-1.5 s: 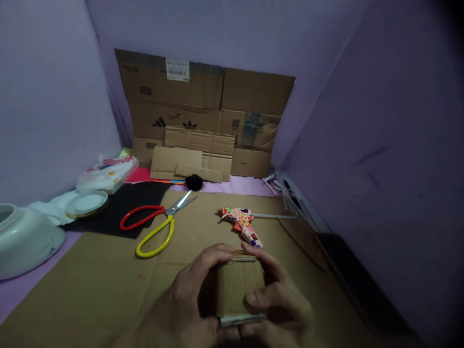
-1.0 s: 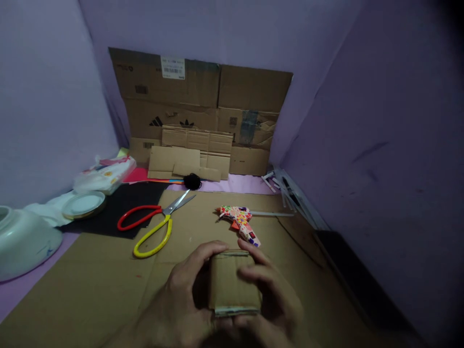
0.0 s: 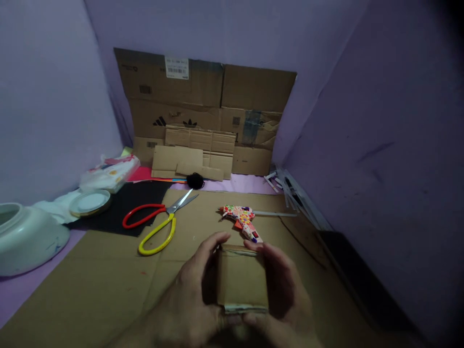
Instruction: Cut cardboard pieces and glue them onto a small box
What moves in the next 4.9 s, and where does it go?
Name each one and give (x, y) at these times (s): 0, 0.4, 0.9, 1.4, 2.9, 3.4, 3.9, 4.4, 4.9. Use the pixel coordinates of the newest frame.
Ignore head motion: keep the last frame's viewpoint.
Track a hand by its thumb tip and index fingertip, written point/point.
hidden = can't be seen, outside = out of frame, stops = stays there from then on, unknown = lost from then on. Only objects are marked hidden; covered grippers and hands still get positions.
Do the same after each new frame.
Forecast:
small cardboard box: (242, 279) (240, 280) (239, 277) (240, 277) (246, 270) (246, 273) (241, 287) (242, 266) (242, 268)
left hand: (243, 319)/(229, 242) (244, 322)/(238, 249) (243, 320)/(242, 255) (243, 313)/(238, 246) (239, 285)/(229, 236) (244, 301)/(229, 237) (253, 316)/(245, 252) (242, 292)/(231, 235) (231, 289)/(228, 241)
right hand: (252, 323)/(262, 249) (246, 318)/(248, 248) (243, 316)/(246, 251) (243, 308)/(249, 249) (238, 291)/(245, 247) (234, 301)/(244, 248) (227, 321)/(245, 255) (246, 304)/(250, 239) (241, 308)/(256, 234)

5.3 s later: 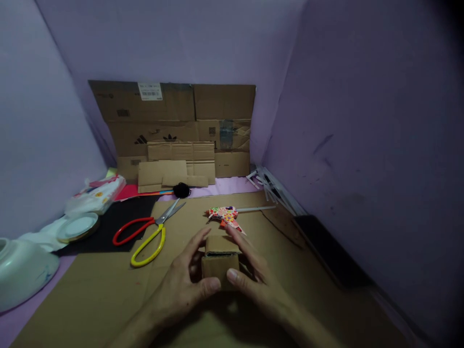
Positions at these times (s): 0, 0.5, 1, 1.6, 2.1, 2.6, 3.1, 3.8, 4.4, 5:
small cardboard box: (220, 261) (221, 268) (220, 262) (217, 262) (190, 235) (186, 236) (184, 229) stops
colorful patterned hot glue gun: (225, 215) (225, 215) (225, 215) (225, 215) (223, 218) (245, 211) (231, 239) (228, 243) (228, 241) (231, 235)
left hand: (219, 278)/(212, 232) (221, 281)/(219, 255) (215, 288)/(217, 258) (212, 282)/(209, 249) (190, 250)/(181, 222) (186, 250)/(180, 222) (185, 242)/(178, 218) (187, 244)/(181, 219) (186, 244)/(181, 220) (184, 246)/(179, 219)
right hand: (228, 273)/(227, 229) (228, 271)/(222, 256) (221, 279)/(220, 253) (227, 270)/(226, 235) (219, 229)/(227, 230) (236, 226)/(237, 232) (227, 257)/(219, 245) (223, 260)/(215, 250) (226, 258)/(219, 257) (228, 250)/(226, 251)

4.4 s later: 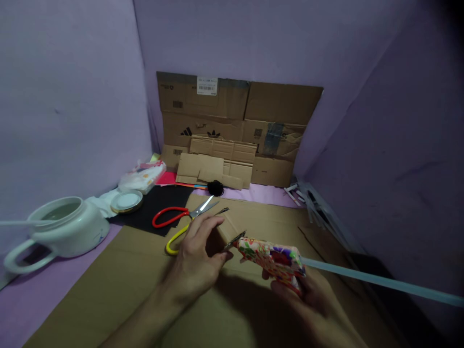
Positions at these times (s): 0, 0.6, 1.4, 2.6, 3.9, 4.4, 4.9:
small cardboard box: (225, 233) (224, 232) (224, 231) (241, 255) stops
colorful patterned hot glue gun: (274, 260) (277, 253) (282, 248) (269, 232) stops
left hand: (224, 247)/(224, 221) (222, 248)/(223, 219) (222, 248)/(222, 219) (234, 274)/(235, 232) (236, 270)/(245, 252) (236, 270)/(247, 256) (235, 270)/(245, 256)
right hand: (272, 279)/(262, 275) (275, 270)/(270, 270) (280, 264)/(276, 266) (270, 242)/(268, 243) (242, 274)/(243, 240) stops

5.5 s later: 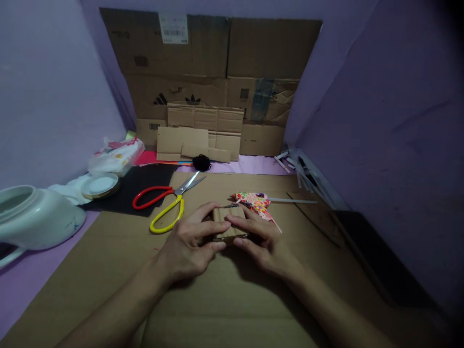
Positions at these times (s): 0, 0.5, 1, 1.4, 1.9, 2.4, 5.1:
small cardboard box: (230, 225) (230, 224) (230, 223) (230, 224) (230, 222) (229, 223) (226, 234)
left hand: (220, 240)/(228, 226) (220, 239)/(227, 229) (219, 240)/(228, 231) (220, 239)/(230, 228) (217, 238)/(224, 227) (219, 241)/(224, 228) (219, 240)/(224, 235)
right hand: (234, 241)/(228, 218) (234, 239)/(229, 218) (235, 238)/(231, 220) (235, 236)/(231, 221) (235, 236)/(231, 222) (235, 237)/(231, 223) (231, 213)/(224, 218)

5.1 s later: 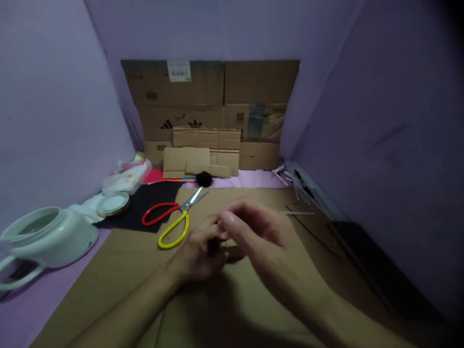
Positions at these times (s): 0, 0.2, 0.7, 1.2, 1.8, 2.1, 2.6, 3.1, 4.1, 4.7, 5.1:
small cardboard box: (229, 246) (232, 234) (232, 234) (232, 233) (233, 248) (233, 248) (233, 244) stops
left hand: (223, 251)/(227, 246) (219, 253)/(226, 243) (221, 251)/(225, 242) (221, 252)/(225, 243) (225, 266)/(224, 234) (228, 270)/(225, 239) (222, 267)/(227, 248) (225, 263)/(228, 250) stops
right hand: (232, 225)/(227, 229) (245, 243)/(249, 222) (240, 248)/(242, 244) (239, 249)/(243, 245) (235, 286)/(241, 239) (237, 267)/(243, 245) (233, 262)/(244, 254) (239, 260)/(243, 254) stops

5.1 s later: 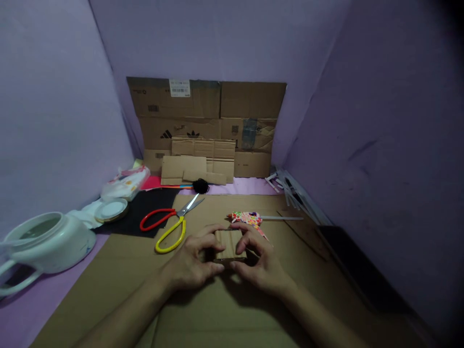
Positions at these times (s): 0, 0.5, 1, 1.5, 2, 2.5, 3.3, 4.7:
left hand: (221, 267)/(221, 255) (224, 267)/(223, 254) (225, 269)/(224, 253) (226, 270)/(224, 253) (227, 271)/(225, 255) (226, 268)/(225, 251) (224, 265)/(225, 253) (208, 253)/(229, 237)

